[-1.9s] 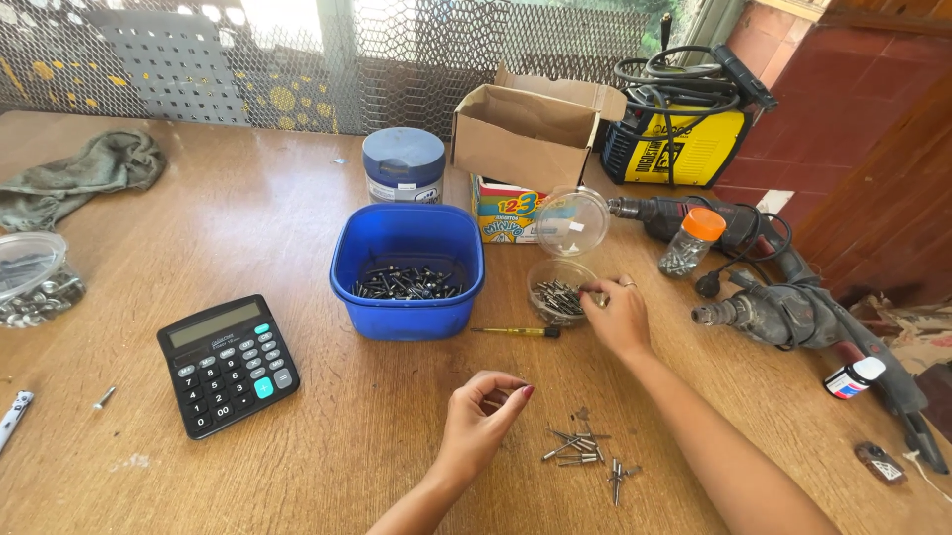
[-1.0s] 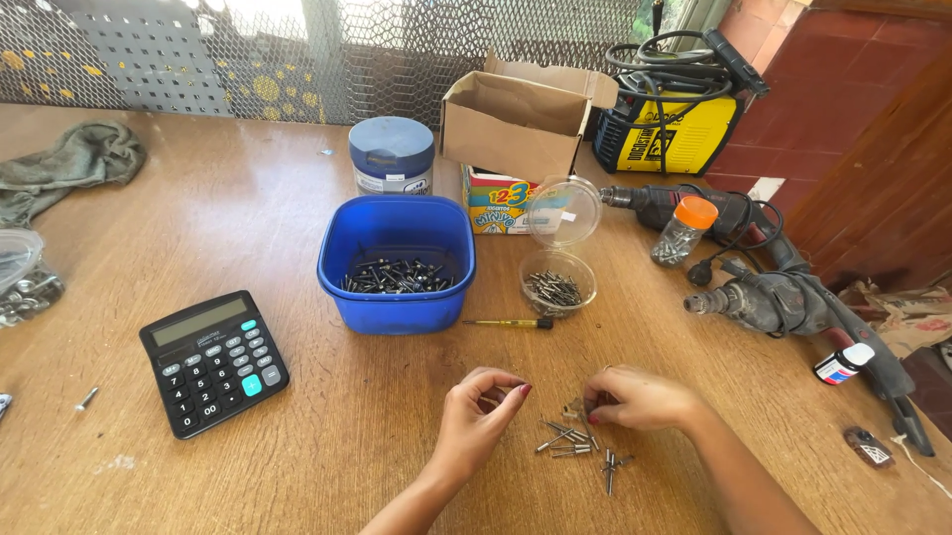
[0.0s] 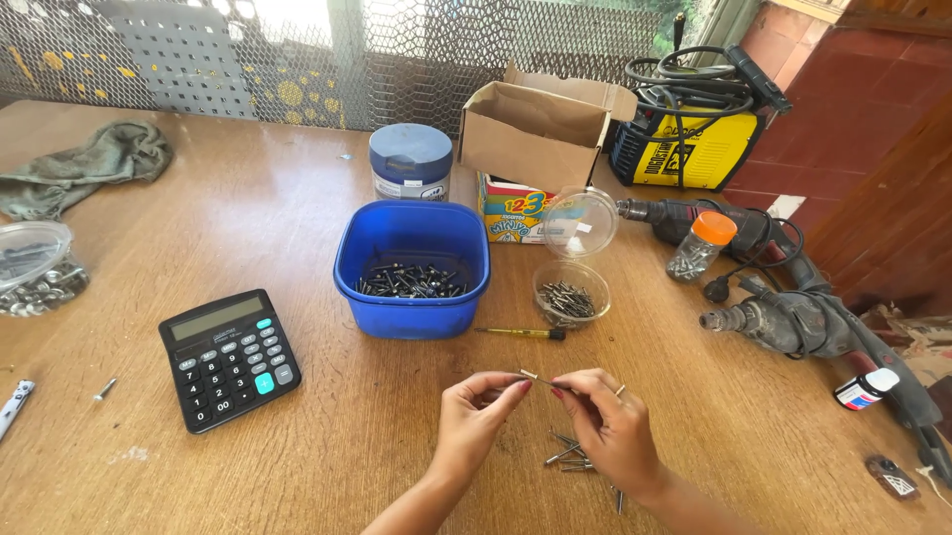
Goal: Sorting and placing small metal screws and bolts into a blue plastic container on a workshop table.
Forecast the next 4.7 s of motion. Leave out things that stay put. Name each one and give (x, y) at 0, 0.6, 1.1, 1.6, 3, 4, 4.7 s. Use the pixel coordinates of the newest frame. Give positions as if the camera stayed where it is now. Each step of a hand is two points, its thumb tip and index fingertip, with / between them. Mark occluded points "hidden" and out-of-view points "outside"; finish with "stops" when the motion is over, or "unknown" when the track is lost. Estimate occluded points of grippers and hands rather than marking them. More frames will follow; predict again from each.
silver metal rivet: (535, 377) (538, 389) (539, 391) (559, 355) hidden hidden hidden
silver metal rivet: hidden hidden hidden hidden (562, 432) (528, 389) (550, 409)
left hand: (528, 385)/(526, 383) (519, 383)/(523, 384) (518, 385)/(527, 383) (545, 406)/(543, 406) (556, 427)/(547, 421) (526, 388)/(526, 387) (530, 400)/(531, 403)
right hand: (561, 394)/(555, 382) (565, 408)/(561, 400) (571, 408)/(563, 402) (580, 374)/(581, 362) (570, 421)/(576, 421) (555, 419)/(558, 416) (570, 425)/(571, 413)

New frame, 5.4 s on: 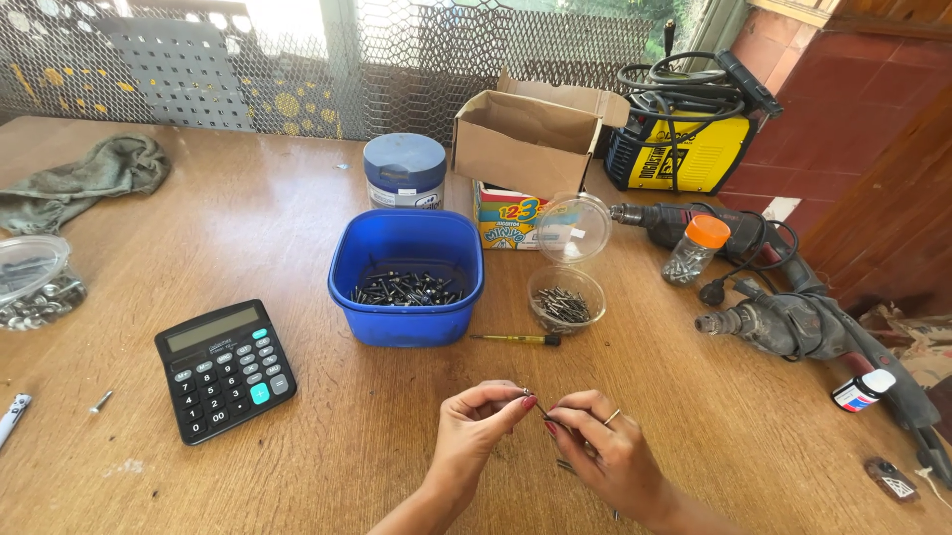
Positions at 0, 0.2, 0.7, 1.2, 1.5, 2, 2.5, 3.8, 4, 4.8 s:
silver metal rivet: (537, 406) (538, 405) (572, 345) (555, 300) (554, 300) hidden hidden hidden hidden hidden
silver metal rivet: hidden hidden hidden hidden hidden hidden (574, 432) (540, 397) (534, 405) (536, 413)
left hand: (532, 403)/(526, 399) (532, 402)/(526, 398) (533, 409)/(530, 399) (538, 425)/(537, 413) (538, 425)/(539, 414) (538, 429)/(539, 417) (544, 433)/(542, 423) (530, 399)/(528, 396) (532, 402)/(529, 400) (518, 402)/(525, 405)
right hand: (556, 428)/(550, 415) (555, 430)/(551, 417) (588, 360)/(588, 351) (556, 306)/(559, 308) (554, 309)/(556, 310) (560, 358)/(555, 346) (577, 445)/(585, 439) (555, 407)/(551, 408) (547, 421)/(541, 421) (550, 430)/(543, 435)

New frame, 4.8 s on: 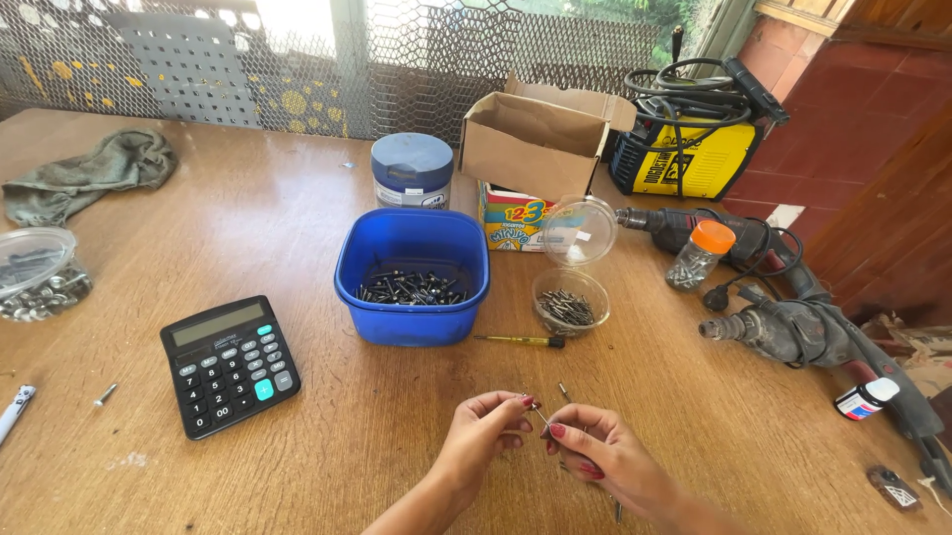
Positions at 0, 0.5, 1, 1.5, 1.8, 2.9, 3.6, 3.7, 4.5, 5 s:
silver metal rivet: (541, 415) (543, 409) (537, 400) (589, 324) (578, 297) hidden hidden hidden hidden hidden
silver metal rivet: (565, 392) (565, 392) (565, 392) (565, 392) (565, 392) (555, 383) (543, 401) (543, 403) (544, 410) (543, 418)
left hand: (524, 403)/(531, 406) (524, 403)/(531, 406) (529, 401)/(529, 396) (510, 383)/(531, 394) (499, 370)/(529, 388) (508, 377)/(519, 377) (532, 401)/(533, 405) (532, 400)/(531, 404) (525, 402)/(533, 404) (530, 405)/(537, 408)
right hand: (555, 432)/(548, 436) (562, 420)/(557, 426) (560, 409)/(556, 410) (600, 329)/(601, 324) (581, 292)/(582, 291) (561, 387)/(565, 389) (551, 413)/(555, 401) (552, 415)/(553, 404) (555, 432)/(557, 420) (546, 438)/(558, 424)

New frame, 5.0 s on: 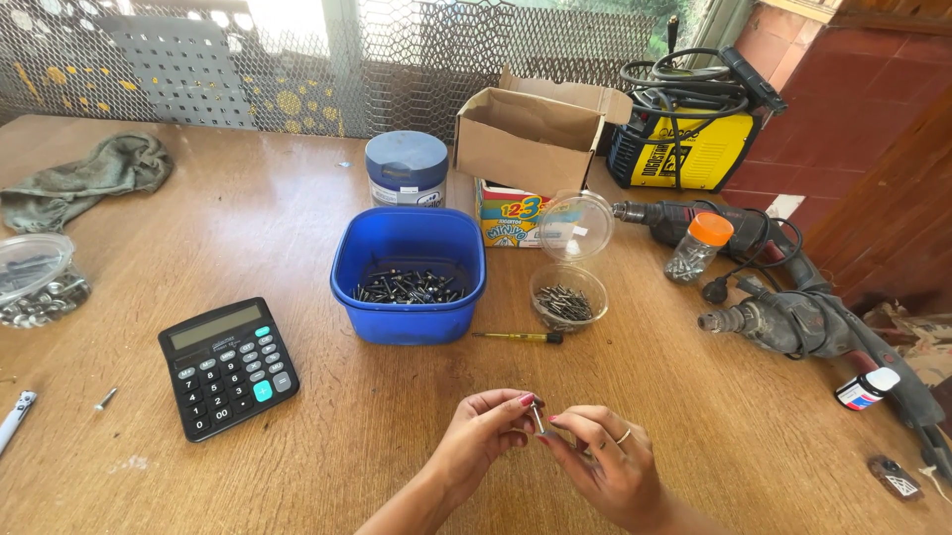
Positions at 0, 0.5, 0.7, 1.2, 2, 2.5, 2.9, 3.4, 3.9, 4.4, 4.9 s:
silver metal rivet: (537, 418) (538, 401) (537, 402) (537, 381) (575, 305) hidden hidden hidden hidden hidden hidden
silver metal rivet: hidden hidden hidden hidden (568, 445) (568, 445) (568, 445) (565, 421) (546, 396) (538, 407) (535, 414)
left hand: (529, 402)/(536, 406) (538, 405)/(536, 396) (541, 408)/(534, 400) (530, 395)/(526, 389) (527, 408)/(527, 401) (524, 407)/(526, 399) (534, 419)/(535, 410) (537, 425)/(540, 415) (542, 406)/(539, 402) (525, 396)/(531, 387) (524, 413)/(541, 394)
right hand: (545, 436)/(557, 421) (545, 421)/(541, 409) (538, 427)/(530, 421) (557, 407)/(553, 406) (582, 313)/(579, 309) (582, 331)/(577, 323) (567, 441)/(572, 431) (574, 427)/(571, 423) (563, 393)/(564, 393) (550, 420)/(555, 413) (557, 440)/(548, 432)

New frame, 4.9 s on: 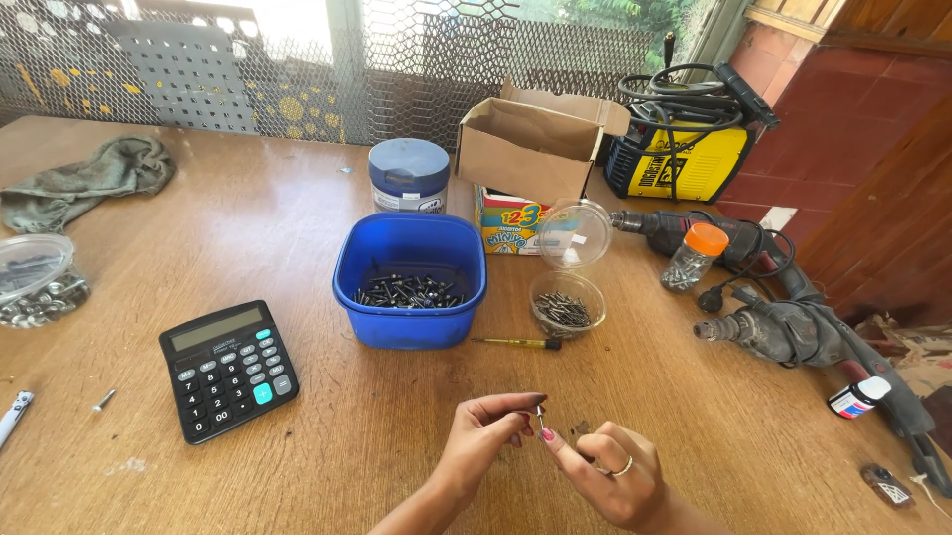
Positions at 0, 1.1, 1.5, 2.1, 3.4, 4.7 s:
silver metal rivet: (540, 418) (531, 407) (527, 411) (604, 346) hidden hidden
silver metal rivet: (571, 451) (571, 451) (571, 451) (571, 451) (569, 447) (541, 413)
left hand: (526, 418)/(543, 399) (529, 399)/(512, 371) (535, 407)/(518, 380) (553, 444)/(555, 417) (545, 438)/(545, 418) (543, 410)/(532, 388)
right hand: (561, 444)/(551, 436) (539, 431)/(537, 427) (530, 437)/(526, 433) (601, 349)/(599, 349) (571, 444)/(579, 445) (541, 437)/(540, 433)

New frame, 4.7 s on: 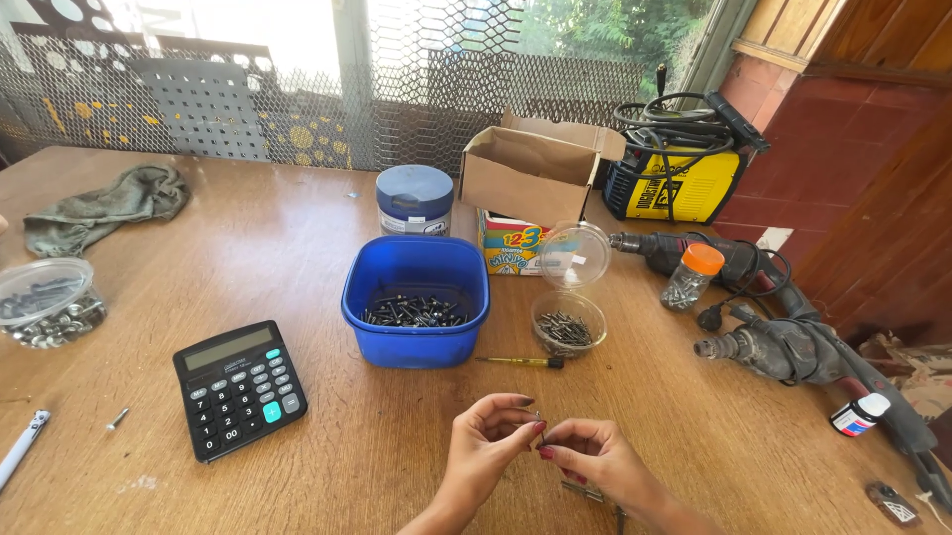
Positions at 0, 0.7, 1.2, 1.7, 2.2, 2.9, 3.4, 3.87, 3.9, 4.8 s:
silver metal rivet: (540, 429) (536, 422) (550, 417) (548, 436) (543, 433) (548, 427) (548, 439) (581, 358) (592, 343) hidden
left hand: (542, 426)/(531, 405) (536, 418)/(532, 405) (541, 425)/(537, 422) (552, 443)/(546, 440) (539, 436)/(540, 430) (552, 433)/(545, 429) (556, 442)/(555, 439) (536, 431)/(533, 414) (534, 431)/(532, 415) (539, 443)/(540, 431)
right hand: (541, 454)/(540, 450) (546, 445)/(547, 443) (571, 423)/(567, 420) (559, 439)/(556, 437) (557, 453)/(552, 442) (557, 432)/(552, 446) (554, 443)/(545, 443) (602, 361)/(594, 363) (610, 348)/(601, 350) (575, 444)/(574, 435)

